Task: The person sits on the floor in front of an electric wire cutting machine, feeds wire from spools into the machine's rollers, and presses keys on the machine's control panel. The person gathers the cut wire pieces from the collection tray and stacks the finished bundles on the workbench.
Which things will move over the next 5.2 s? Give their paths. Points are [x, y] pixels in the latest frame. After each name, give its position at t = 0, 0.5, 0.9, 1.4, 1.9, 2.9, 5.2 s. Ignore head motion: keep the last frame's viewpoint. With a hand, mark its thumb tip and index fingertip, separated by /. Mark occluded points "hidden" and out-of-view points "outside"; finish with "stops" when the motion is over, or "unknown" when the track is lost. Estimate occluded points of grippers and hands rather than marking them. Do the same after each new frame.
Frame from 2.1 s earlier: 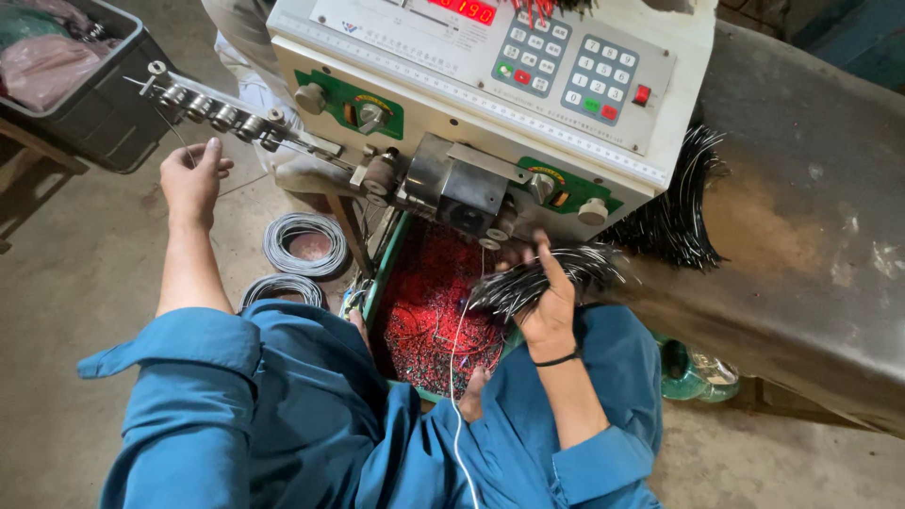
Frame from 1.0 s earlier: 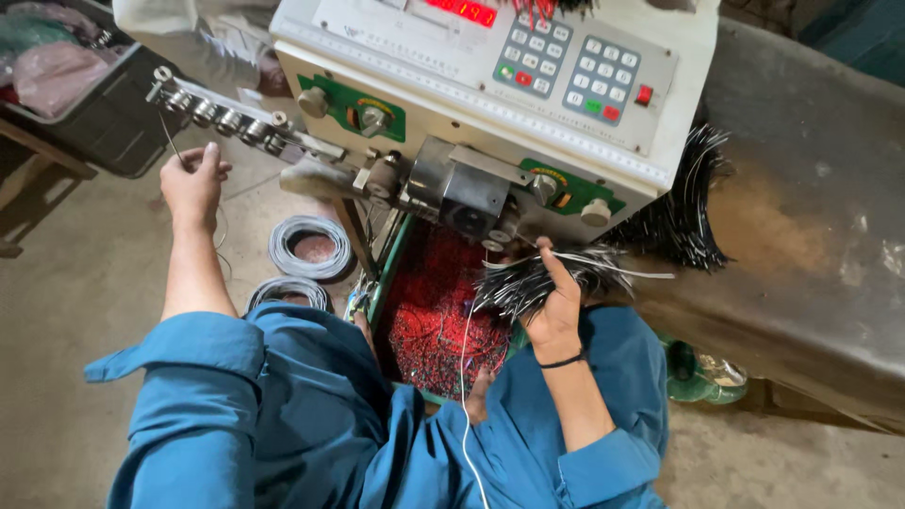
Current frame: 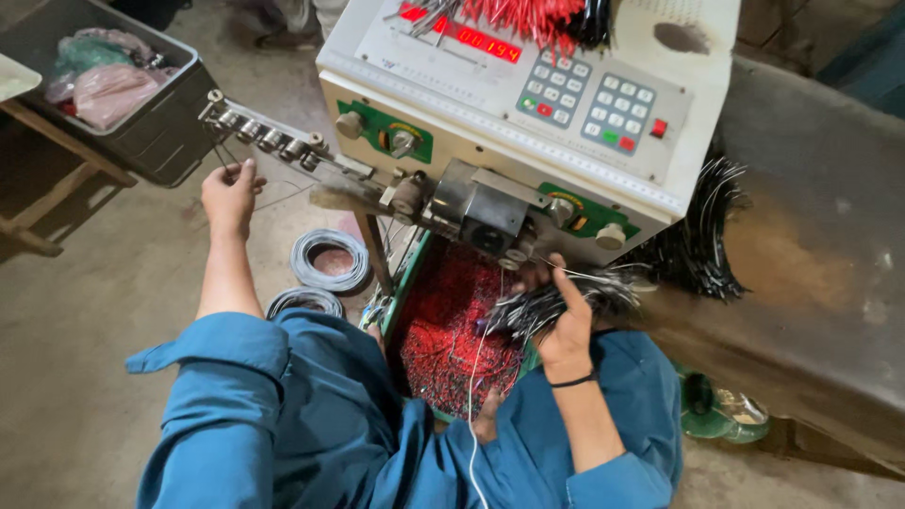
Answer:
bundle of cut dark wires: [560, 301] [559, 303] [557, 304] [561, 301] [559, 307] [568, 295] [756, 228]
right hand: [556, 274]/[551, 256] [553, 275]/[549, 255] [549, 276]/[545, 256] [550, 272]/[545, 257] [553, 273]/[549, 250] [561, 256]/[555, 260] [762, 190]/[807, 182]

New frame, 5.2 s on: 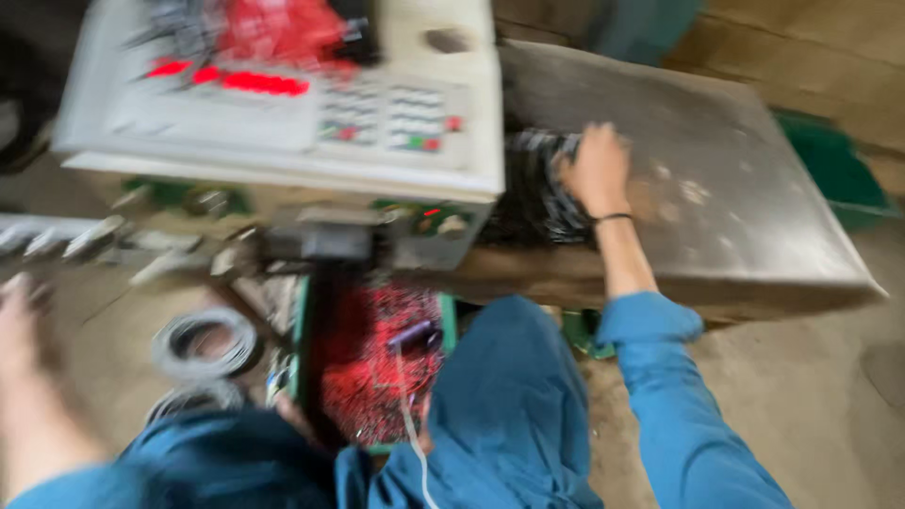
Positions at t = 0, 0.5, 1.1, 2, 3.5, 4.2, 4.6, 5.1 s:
bundle of cut dark wires: [563, 184] [525, 210] stops
bundle of cut dark wires: hidden hidden hidden [420, 275] [415, 303] stops
left hand: [13, 275]/[0, 271] [20, 239]/[17, 252] [2, 250]/[1, 264] outside outside [11, 258]/outside [3, 259]/outside outside
right hand: [556, 152]/[583, 137] [336, 157]/[344, 111] [450, 228]/[425, 239] [409, 268]/[394, 247] [406, 261]/[392, 247] [408, 258]/[396, 251] [404, 259]/[392, 250] [406, 260]/[397, 259]

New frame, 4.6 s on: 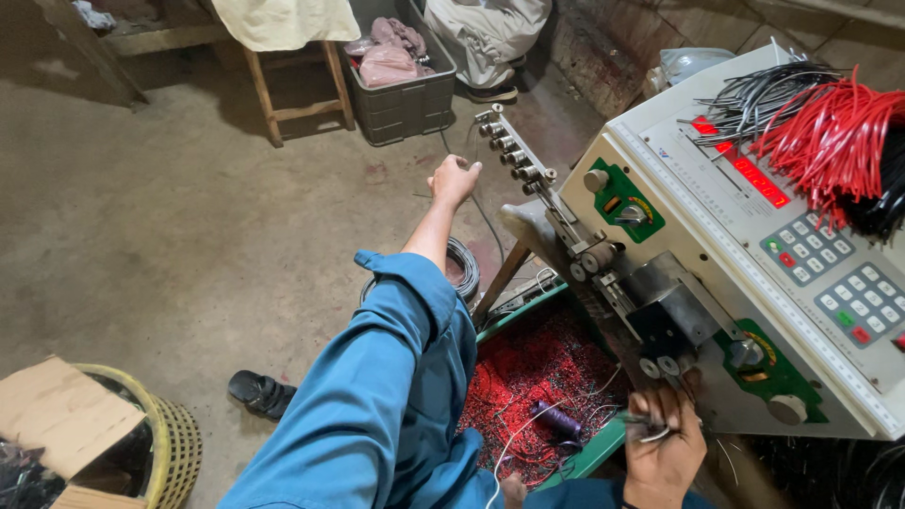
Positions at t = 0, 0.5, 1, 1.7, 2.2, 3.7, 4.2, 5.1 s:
right hand: [691, 390]/[690, 374] [689, 392]/[683, 384] [686, 391]/[687, 378] [693, 396]/[695, 379] [690, 398]/[690, 391] [680, 395]/[677, 392] stops

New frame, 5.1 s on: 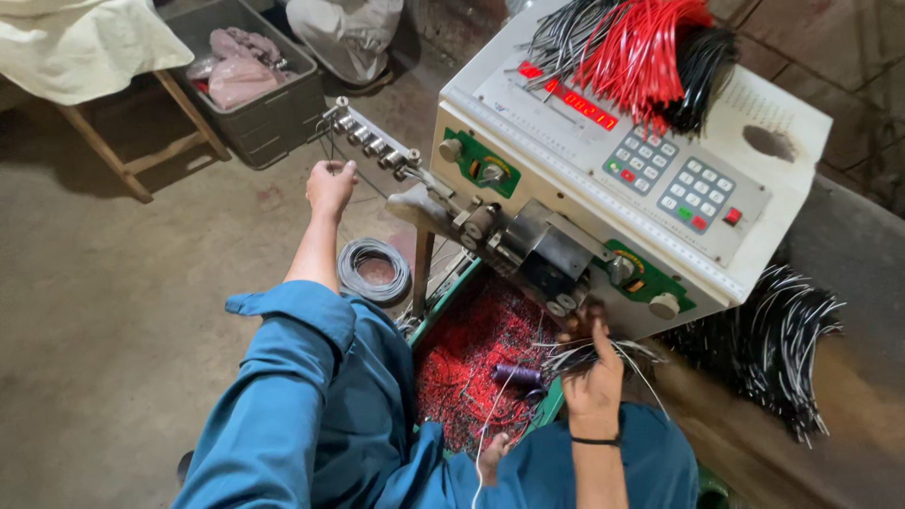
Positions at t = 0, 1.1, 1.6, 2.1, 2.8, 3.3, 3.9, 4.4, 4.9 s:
right hand: [599, 326]/[595, 318] [575, 329]/[574, 332] [581, 333]/[583, 327] [583, 335]/[577, 325] [580, 328]/[575, 319] [580, 327]/[575, 329] [585, 329]/[588, 326] [587, 330]/[590, 331] [588, 328]/[585, 314]

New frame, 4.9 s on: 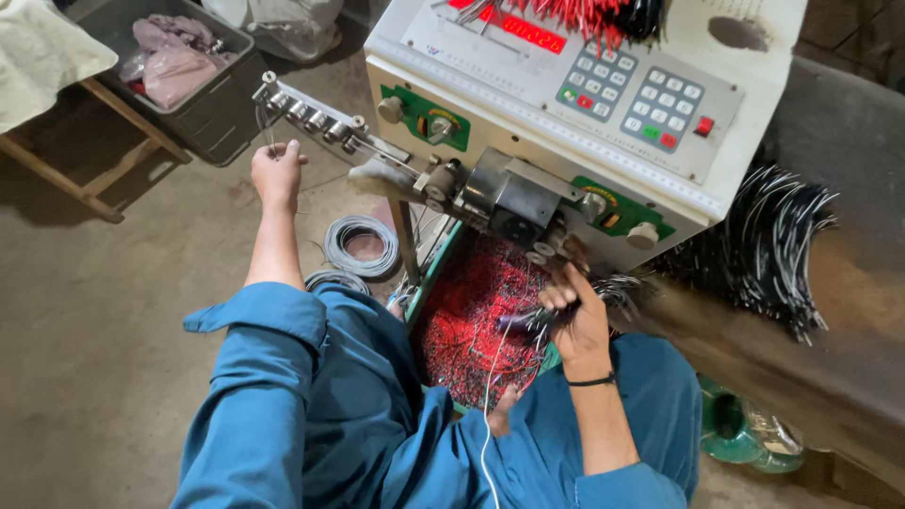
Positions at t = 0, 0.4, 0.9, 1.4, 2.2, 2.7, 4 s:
bundle of cut dark wires: [574, 304] [588, 298] [586, 296] [587, 296] [582, 300] [582, 300] [591, 283]
right hand: [575, 268]/[571, 254] [574, 266]/[573, 260] [576, 266]/[571, 253] [578, 266]/[573, 254] [576, 268]/[571, 250] [577, 266]/[570, 248] [592, 253]/[585, 243]

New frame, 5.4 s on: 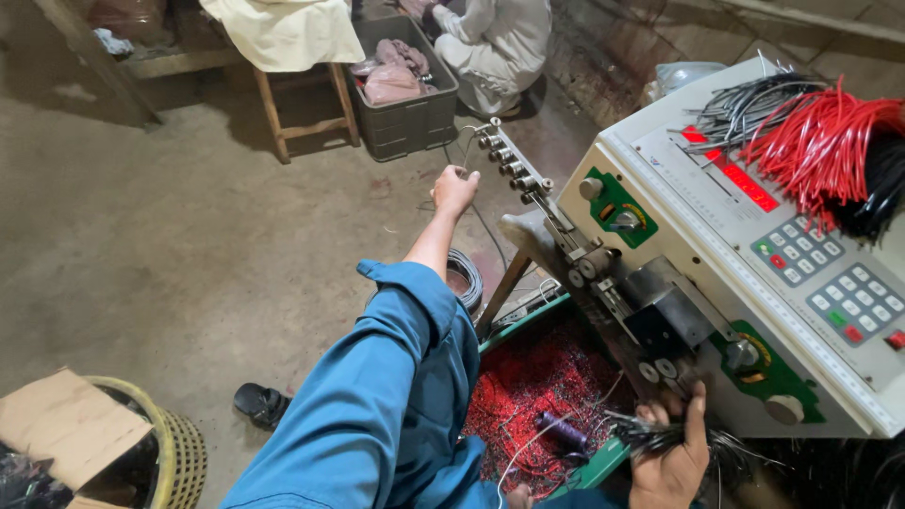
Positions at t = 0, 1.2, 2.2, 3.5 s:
right hand: [697, 401]/[695, 387] [692, 407]/[689, 388] [689, 408]/[688, 397] [674, 409]/[673, 402]

